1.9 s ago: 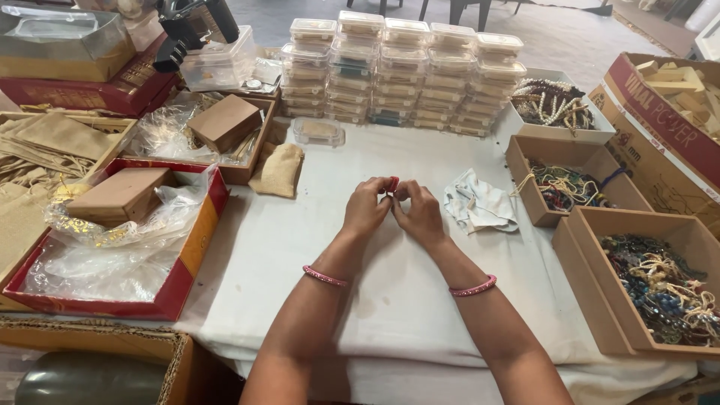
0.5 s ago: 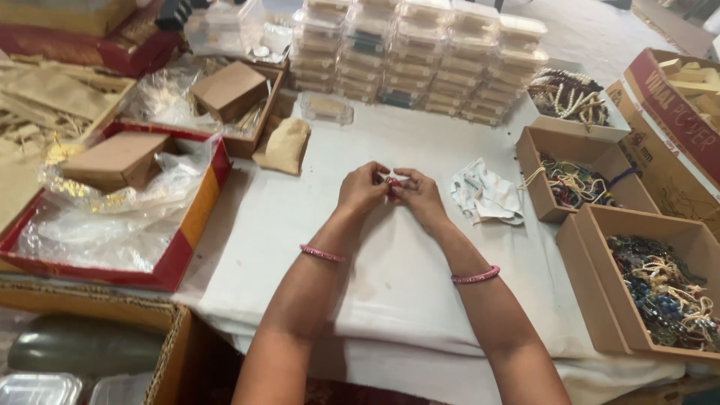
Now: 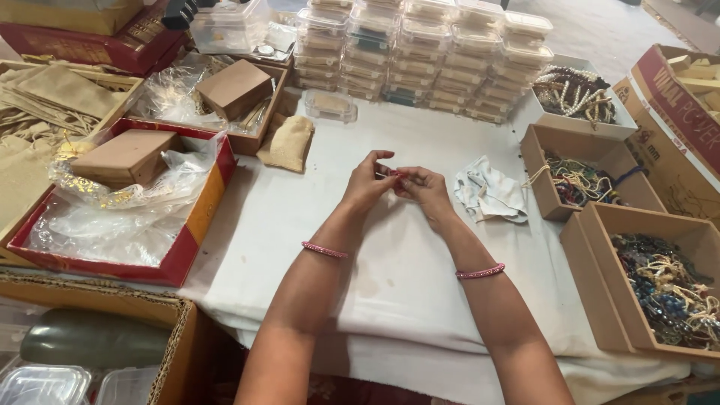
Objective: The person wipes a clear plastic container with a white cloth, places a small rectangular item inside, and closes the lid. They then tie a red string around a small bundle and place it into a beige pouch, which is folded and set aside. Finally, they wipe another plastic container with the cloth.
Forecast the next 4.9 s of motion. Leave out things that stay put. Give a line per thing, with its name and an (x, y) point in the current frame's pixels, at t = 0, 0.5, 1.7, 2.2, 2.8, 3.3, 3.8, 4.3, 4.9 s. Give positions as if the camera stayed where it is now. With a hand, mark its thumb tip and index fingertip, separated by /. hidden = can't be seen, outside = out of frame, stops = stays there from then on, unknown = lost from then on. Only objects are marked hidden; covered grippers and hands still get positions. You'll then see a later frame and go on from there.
red bead string: (398, 179) (401, 176) (392, 190) (385, 185) (382, 188) stops
left hand: (398, 175)/(392, 156) (398, 174)/(402, 166) (395, 171)/(393, 182) (331, 201)/(318, 183) (160, 245)/(162, 217) (160, 248)/(160, 225) (136, 236)/(137, 218) (136, 231)/(128, 216) (135, 224)/(125, 226)
right hand: (402, 181)/(397, 172) (407, 177)/(402, 169) (397, 188)/(390, 177) (389, 180)/(387, 170) (387, 184)/(384, 175) stops

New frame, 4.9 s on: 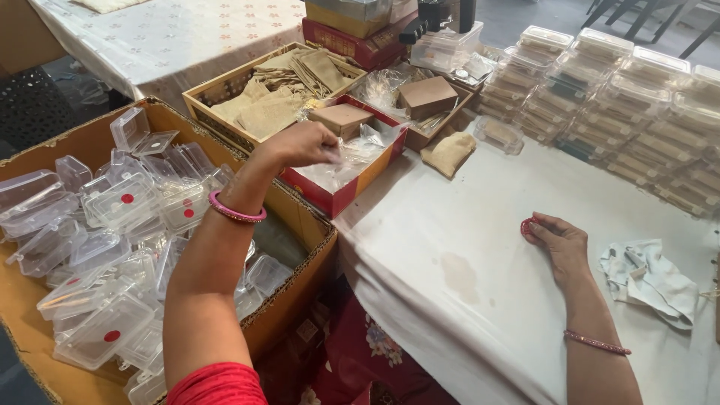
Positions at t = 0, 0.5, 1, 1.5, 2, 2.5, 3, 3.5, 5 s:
red bead string: (526, 227) (531, 226) (562, 214) (549, 210) (532, 212) (532, 209) (532, 213) (529, 213) hidden
small clear plastic bag: (339, 155) (483, 184) (526, 204) (532, 209) (529, 213) (531, 212) (531, 216) (529, 214) hidden
white cloth: (648, 280) (648, 280) (648, 280) (648, 280) (648, 280) (648, 280) (648, 280) (648, 280) (523, 228)
left hand: (341, 166)/(333, 165) (497, 175)/(485, 178) (522, 206)/(526, 203) (530, 213)/(531, 208) (529, 221)/(533, 209) (528, 219)/(540, 209) (534, 227)/(544, 209) (533, 228)/(551, 185) (513, 208)/(515, 188)
right hand: (533, 226)/(534, 215) (538, 225)/(537, 215) (563, 219)/(569, 208) (550, 218)/(555, 207) (535, 219)/(536, 209) (536, 223)/(528, 213) (542, 219)/(543, 213) (537, 230)/(537, 215) (523, 236)/(523, 230)

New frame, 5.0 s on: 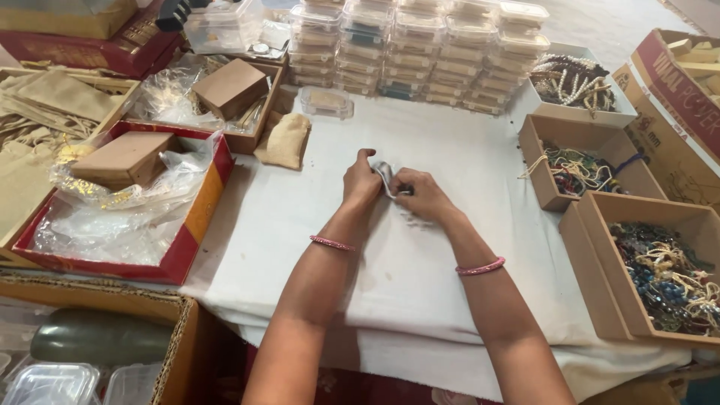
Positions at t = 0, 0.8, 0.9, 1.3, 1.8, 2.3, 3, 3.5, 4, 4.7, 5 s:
white cloth: (394, 189) (462, 184) stops
beige drawstring pouch: hidden hidden hidden hidden outside outside outside (335, 144) (353, 161) (360, 159) (365, 158)
left hand: (378, 173)/(371, 154) (376, 151)/(369, 132) (350, 134)/(343, 113) (34, 144)/(35, 136) (28, 184)/outside outside outside (331, 146)/(327, 146) (366, 174)/(361, 175) (379, 185)/(379, 161) (381, 190)/(388, 168)
right hand: (397, 197)/(395, 192) (415, 168)/(421, 153) (412, 165)/(422, 150) (418, 168)/(420, 164) (424, 173)/(425, 165) (422, 174)/(424, 170) (415, 170)/(418, 170) (415, 175)/(419, 156) (416, 177)/(421, 176) (386, 191)/(382, 179) (390, 188)/(390, 172)

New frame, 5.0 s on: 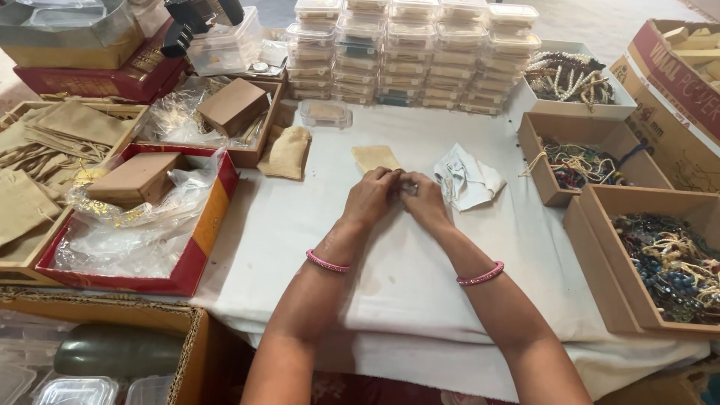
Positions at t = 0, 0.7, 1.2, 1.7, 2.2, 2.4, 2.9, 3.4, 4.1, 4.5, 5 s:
beige drawstring pouch: (377, 163) (386, 162) (392, 165) (407, 168) (408, 171) (404, 178) (420, 187) (404, 198) (398, 201) (404, 196) (392, 178)
left hand: (394, 193)/(400, 171) (386, 188)/(394, 172) (396, 190)/(402, 177) (404, 196)/(413, 186) (396, 189)/(402, 181) (388, 180)/(393, 173) (373, 157)/(388, 157) (378, 184)/(358, 150) (375, 192)/(375, 176) (394, 180)/(397, 165) (366, 186)/(370, 176)
right hand: (403, 190)/(402, 175) (405, 209)/(402, 182) (406, 190)/(407, 183) (411, 185)/(413, 173) (405, 195)/(411, 183) (396, 194)/(401, 174) (429, 163)/(430, 158) (447, 176)/(458, 152) (424, 185)/(421, 174) (416, 180)/(411, 171) (388, 207)/(394, 180)

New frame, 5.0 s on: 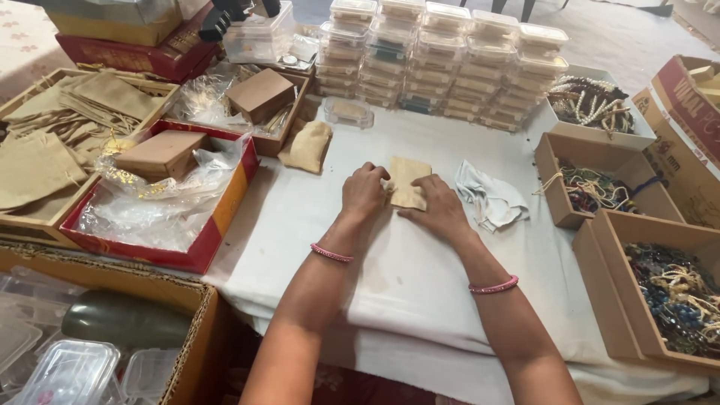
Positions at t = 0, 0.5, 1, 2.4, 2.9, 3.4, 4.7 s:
beige drawstring pouch: (409, 183) (412, 184) (412, 186) (412, 182) (415, 202) (410, 209) (405, 203)
left hand: (382, 188)/(387, 179) (388, 194)/(388, 190) (394, 195)/(388, 187) (398, 205)/(397, 199) (411, 196)/(415, 181) (400, 204)/(398, 192) (392, 184)/(387, 170)
right hand: (403, 212)/(412, 186) (441, 209)/(437, 199) (447, 196)/(437, 189) (419, 204)/(413, 197) (426, 195)/(421, 194) (419, 204)/(418, 191) (416, 206)/(403, 195)

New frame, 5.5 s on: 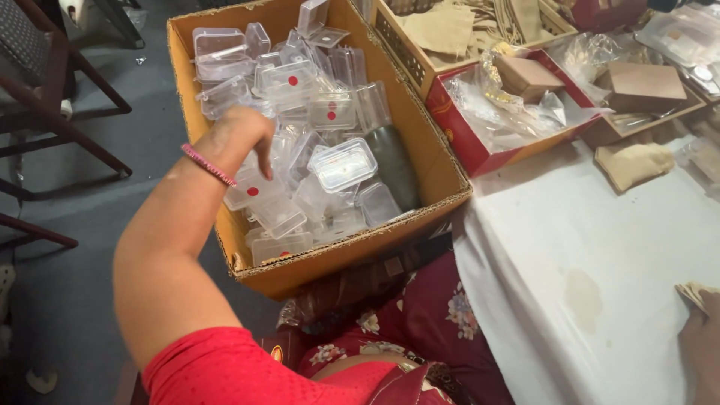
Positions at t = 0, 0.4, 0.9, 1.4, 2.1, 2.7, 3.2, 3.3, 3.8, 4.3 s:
beige drawstring pouch: (694, 296) (699, 299) outside outside outside outside outside stops
clear plastic container with red dot: (250, 186) (284, 172) (605, 249) outside outside outside outside outside outside outside
left hand: (264, 177)/(255, 146) (299, 162)/(298, 141) (625, 220)/(629, 204) (695, 308)/outside (683, 318)/outside (713, 307)/outside outside outside outside outside
right hand: (703, 309)/(704, 301) (707, 310)/(709, 306) outside outside outside outside outside outside (700, 301)/outside (673, 299)/outside

